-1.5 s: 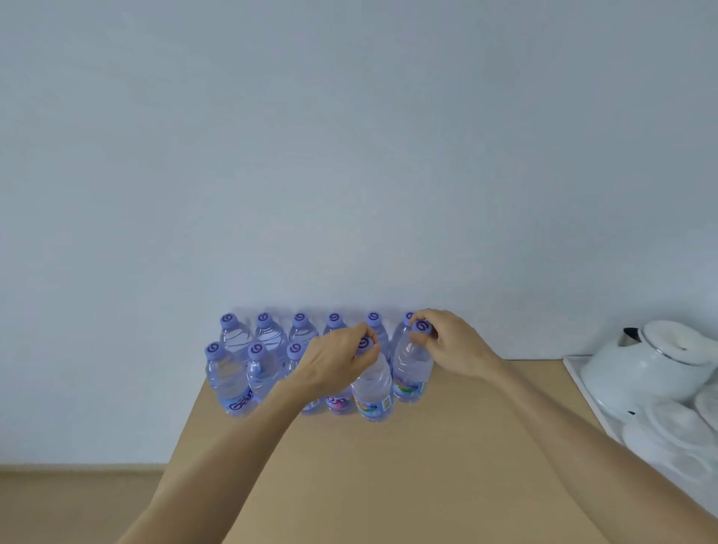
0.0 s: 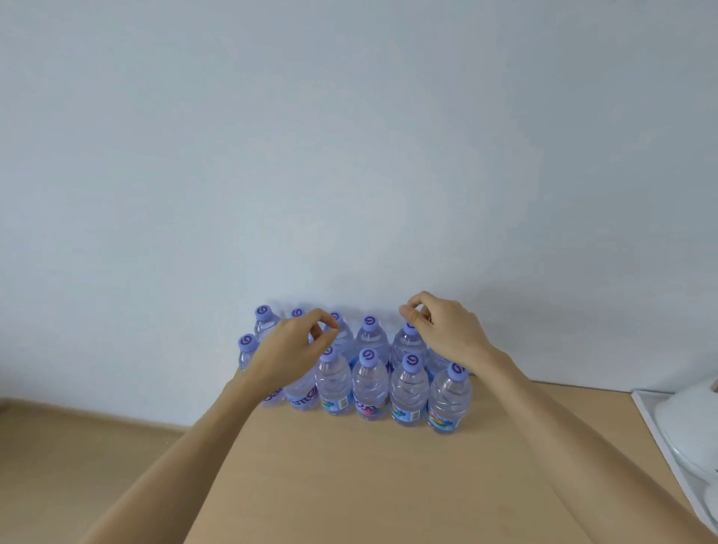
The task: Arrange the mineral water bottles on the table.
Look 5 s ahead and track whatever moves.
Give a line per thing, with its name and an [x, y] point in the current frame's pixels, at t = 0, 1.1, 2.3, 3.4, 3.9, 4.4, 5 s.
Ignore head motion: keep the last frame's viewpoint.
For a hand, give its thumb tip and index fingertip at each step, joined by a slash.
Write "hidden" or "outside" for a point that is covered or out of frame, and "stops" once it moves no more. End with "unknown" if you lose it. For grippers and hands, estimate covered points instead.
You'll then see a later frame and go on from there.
water bottle with purple cap: [298, 315] [280, 330] [288, 330] hidden hidden hidden [299, 327]
water bottle with purple cap: [371, 338] [371, 338] [371, 338] [362, 339] stops
left hand: [332, 331]/[335, 331] [257, 323]/[268, 307] [267, 324]/[256, 314] [328, 328]/[338, 305] [328, 324]/[333, 310] [328, 326]/[337, 306] [390, 316]/[394, 304]
right hand: [404, 305]/[408, 311] [278, 319]/[295, 307] [287, 322]/[298, 313] [367, 335]/[368, 310] [364, 331]/[367, 314] [362, 336]/[365, 311] [433, 323]/[433, 310]

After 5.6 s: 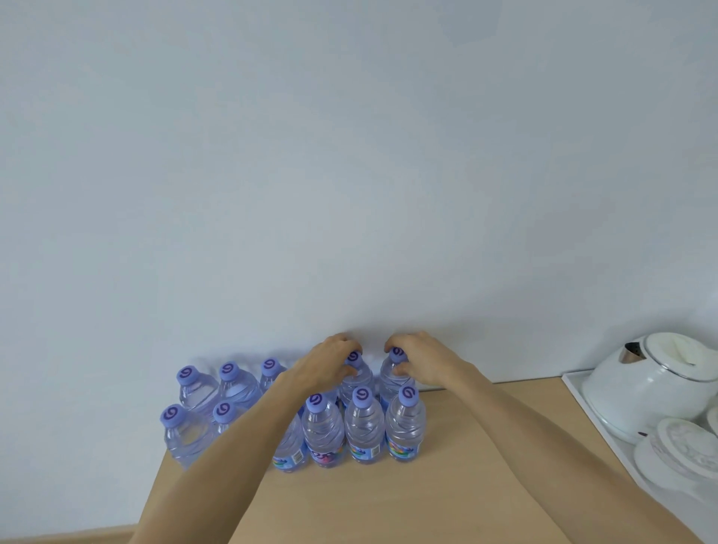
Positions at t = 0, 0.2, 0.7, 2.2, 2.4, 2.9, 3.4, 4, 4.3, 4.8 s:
water bottle with purple cap: [188, 435] [188, 435] [188, 435] [178, 452] [175, 452] [178, 452] [175, 455] stops
water bottle with purple cap: [229, 418] [229, 418] [229, 418] [223, 448] stops
water bottle with purple cap: [356, 376] [353, 374] [354, 375] [336, 377] stops
left hand: [355, 366]/[357, 350] [351, 366]/[349, 350] [351, 366]/[354, 346] [174, 440]/[165, 418] [180, 427]/[160, 422] [181, 432]/[174, 411] [176, 430]/[180, 405] [164, 427]/[180, 412] [169, 432]/[159, 426] [169, 428]/[167, 421]
right hand: [397, 367]/[389, 349] [396, 366]/[392, 351] [383, 371]/[394, 350] [222, 427]/[203, 409] [225, 422]/[211, 408] [226, 422]/[219, 410] [227, 424]/[227, 411] stops

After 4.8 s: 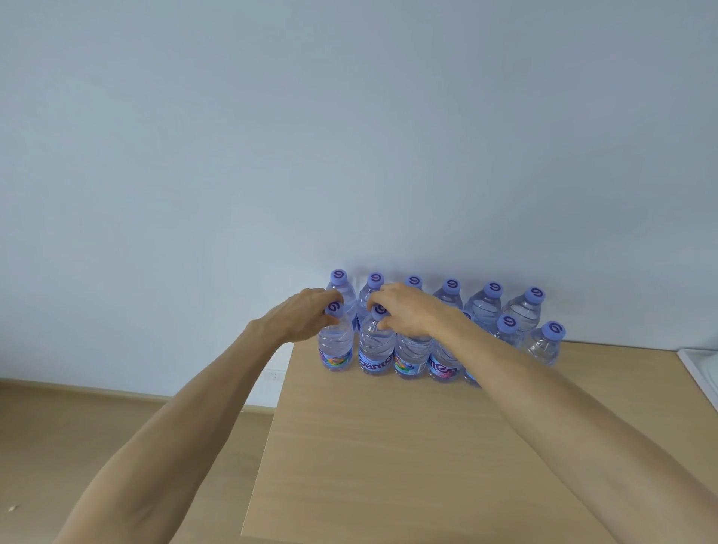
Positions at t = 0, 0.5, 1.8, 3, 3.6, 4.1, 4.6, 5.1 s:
left hand: [334, 315]/[330, 310] [334, 315]/[335, 310] [367, 324]/[366, 293] [416, 328]/[418, 302] [423, 323]/[418, 315] stops
right hand: [382, 322]/[380, 313] [377, 324]/[378, 310] [400, 324]/[403, 299] [438, 331]/[438, 302] [454, 333]/[457, 316] [455, 328]/[469, 315] [455, 331]/[460, 315] [454, 332]/[451, 316]

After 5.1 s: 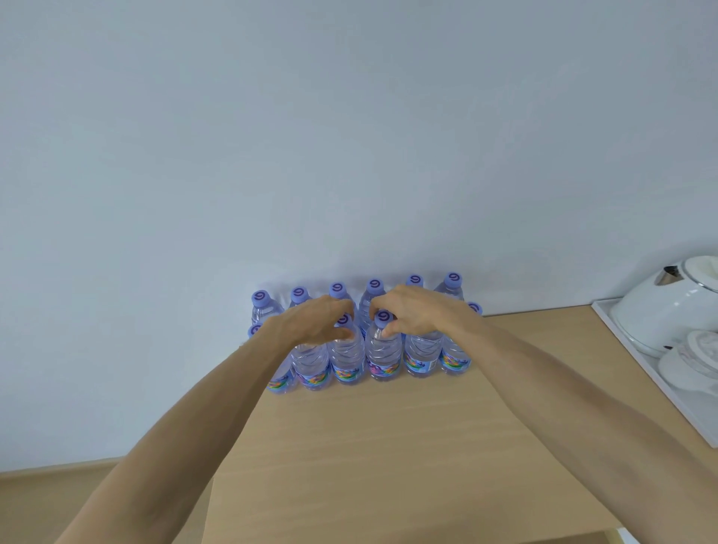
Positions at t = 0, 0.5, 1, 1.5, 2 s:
water bottle with purple cap: [457, 351] [457, 351] [490, 338] stops
left hand: [351, 332]/[344, 323] [381, 321]/[379, 295] [436, 320]/[436, 306] [432, 320]/[424, 309] [433, 322]/[420, 310]
right hand: [381, 332]/[377, 316] [409, 307]/[413, 297] [462, 324]/[475, 313] [462, 323]/[469, 311] [460, 320]/[466, 308]

